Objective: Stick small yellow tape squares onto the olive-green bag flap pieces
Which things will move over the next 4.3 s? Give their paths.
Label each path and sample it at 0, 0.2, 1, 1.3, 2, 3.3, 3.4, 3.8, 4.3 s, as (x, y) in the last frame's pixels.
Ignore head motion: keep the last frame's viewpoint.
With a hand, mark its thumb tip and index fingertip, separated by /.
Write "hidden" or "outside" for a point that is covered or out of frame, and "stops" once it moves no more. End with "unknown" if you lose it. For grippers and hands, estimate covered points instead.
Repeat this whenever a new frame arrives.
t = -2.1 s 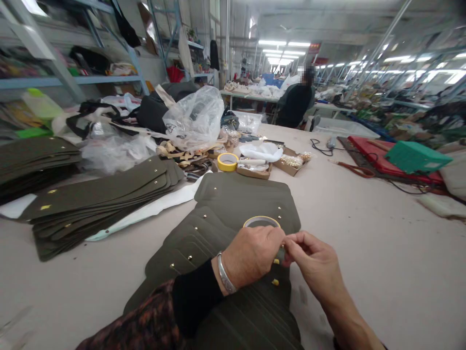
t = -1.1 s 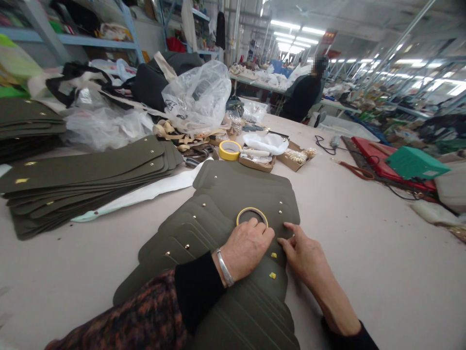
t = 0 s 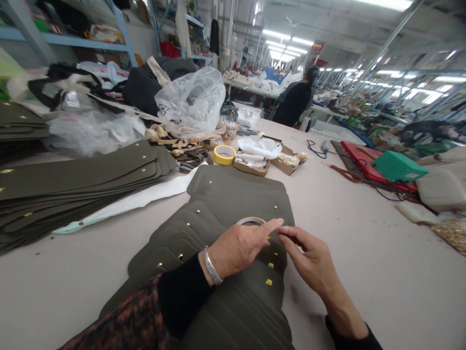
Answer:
thin yellow tape roll: (251, 227) (251, 226) (251, 225) (248, 226) (246, 227) (260, 234) (261, 235) (260, 235) (260, 231)
left hand: (268, 242)/(281, 223) (267, 243)/(277, 221) (268, 242)/(267, 247) (263, 247)/(263, 251) (261, 244)/(261, 248) (273, 251)/(285, 228) (273, 253)/(285, 231) (275, 253)/(278, 252) (276, 244)/(274, 249)
right hand: (285, 238)/(277, 232) (278, 244)/(269, 241) (285, 227)/(283, 229) (278, 224)/(276, 227) (278, 230)/(273, 231) (293, 253)/(286, 246) (293, 258)/(287, 248) (285, 257)/(279, 259) (281, 242)/(279, 247)

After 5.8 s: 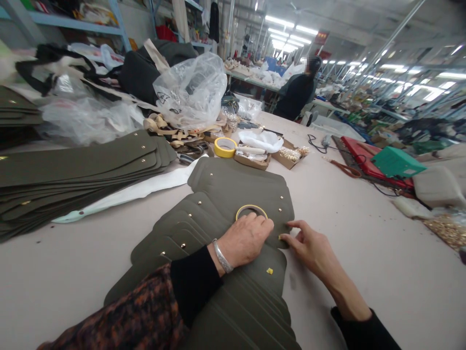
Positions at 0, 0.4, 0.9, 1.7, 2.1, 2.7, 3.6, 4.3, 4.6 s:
left hand: (266, 233)/(267, 236) (268, 235)/(269, 237) (273, 233)/(277, 234) (272, 230)/(271, 233) (274, 229)/(271, 234) (269, 234)/(268, 233) (265, 229)/(269, 232) (271, 233)/(278, 225) (267, 226)/(268, 233)
right hand: (286, 235)/(286, 227) (285, 238)/(280, 245) (283, 240)/(277, 243) (281, 233)/(276, 234) (285, 219)/(284, 223) (280, 217)/(278, 218) (280, 233)/(277, 239) (283, 235)/(275, 235) (282, 232)/(275, 232)

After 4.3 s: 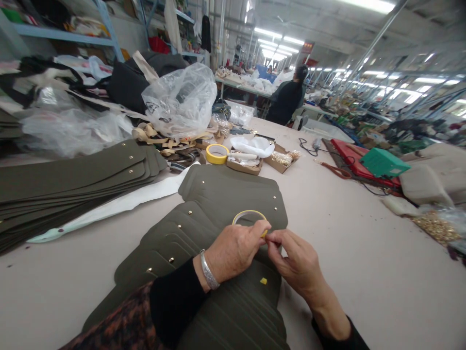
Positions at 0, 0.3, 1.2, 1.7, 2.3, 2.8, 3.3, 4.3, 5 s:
thin yellow tape roll: (250, 224) (244, 222) (241, 216) (240, 217) (243, 217) (249, 218) (248, 220) (243, 216) (240, 217)
left hand: (261, 241)/(268, 232) (257, 234)/(259, 241) (256, 230)/(258, 232) (253, 231)/(257, 233) (254, 229)/(259, 235) (260, 231)/(274, 217) (261, 234)/(264, 231) (254, 230)/(256, 234) (252, 231)/(255, 234)
right hand: (273, 242)/(265, 243) (272, 240)/(265, 240) (277, 236)/(277, 241) (280, 233)/(279, 226) (279, 234)/(272, 238) (279, 231)/(271, 228) (273, 238)/(266, 239) (275, 220)/(272, 222) (275, 220)/(272, 221)

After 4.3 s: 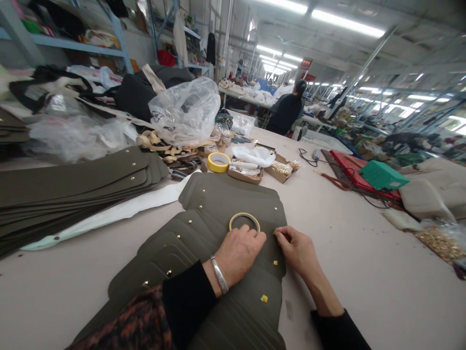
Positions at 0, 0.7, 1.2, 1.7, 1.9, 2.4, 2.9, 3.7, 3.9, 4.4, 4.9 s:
thin yellow tape roll: (245, 227) (242, 228) (249, 227) (252, 232) (252, 233) (249, 228) (249, 228) (245, 232) (246, 232) (251, 234) (251, 234)
left hand: (256, 243)/(258, 246) (254, 243)/(256, 246) (262, 242)/(265, 243) (266, 251)/(273, 237) (264, 248)/(266, 247) (264, 243)/(263, 246) (261, 246)/(261, 250) (256, 249)/(258, 253) (258, 248)/(261, 252) (266, 249)/(277, 226) (265, 249)/(268, 248)
right hand: (277, 232)/(275, 234) (278, 232)/(274, 232) (278, 244)/(273, 246) (274, 250)/(268, 252) (275, 252)/(269, 254) (287, 234)/(286, 238) (282, 236)/(279, 238) (282, 235)/(277, 238) (281, 244)/(278, 246) (285, 249)/(281, 243) (276, 252)/(269, 255)

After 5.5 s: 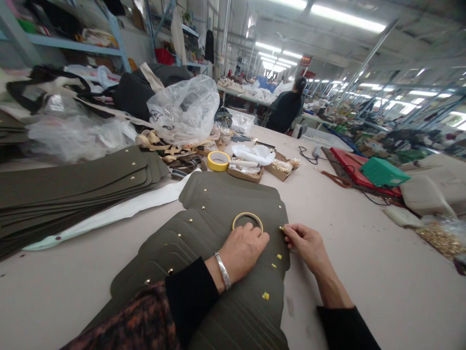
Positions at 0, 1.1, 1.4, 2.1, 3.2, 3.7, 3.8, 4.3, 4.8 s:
thin yellow tape roll: (248, 226) (247, 224) (248, 221) (250, 229) (248, 227) (247, 227) (247, 227) (252, 213) (258, 219)
left hand: (260, 241)/(260, 246) (263, 240)/(263, 243) (265, 236)/(263, 240) (265, 244)/(272, 231) (259, 243)/(261, 246) (258, 243)/(261, 246) (258, 242)/(261, 246) (263, 226)/(267, 229) (267, 232)/(275, 233)
right hand: (284, 227)/(283, 231) (281, 226)/(278, 233) (282, 244)/(281, 253) (274, 244)/(268, 245) (285, 232)/(286, 239) (289, 230)/(290, 226) (290, 234)/(287, 233) (285, 232)/(282, 238) (286, 241)/(282, 244)

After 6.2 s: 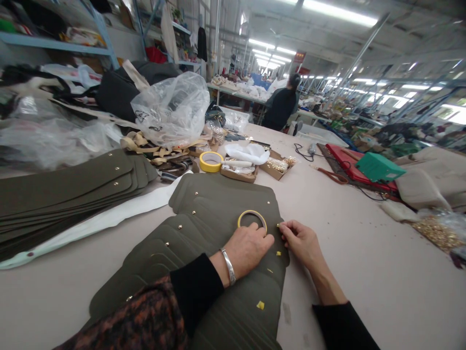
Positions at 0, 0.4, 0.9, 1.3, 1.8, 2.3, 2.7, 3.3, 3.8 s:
left hand: (265, 243)/(264, 247) (264, 243)/(264, 246) (263, 240)/(262, 244) (264, 240)/(262, 242) (266, 241)/(265, 244) (266, 231)/(275, 220) (263, 234)/(271, 218) (267, 231)/(267, 234) (260, 236)/(260, 239)
right hand: (280, 225)/(279, 230) (279, 225)/(278, 223) (279, 224)/(276, 228) (283, 222)/(279, 216) (281, 227)/(278, 223) (279, 230)/(272, 226) (272, 235)/(265, 235) (273, 230)/(270, 232) (275, 233)/(274, 239)

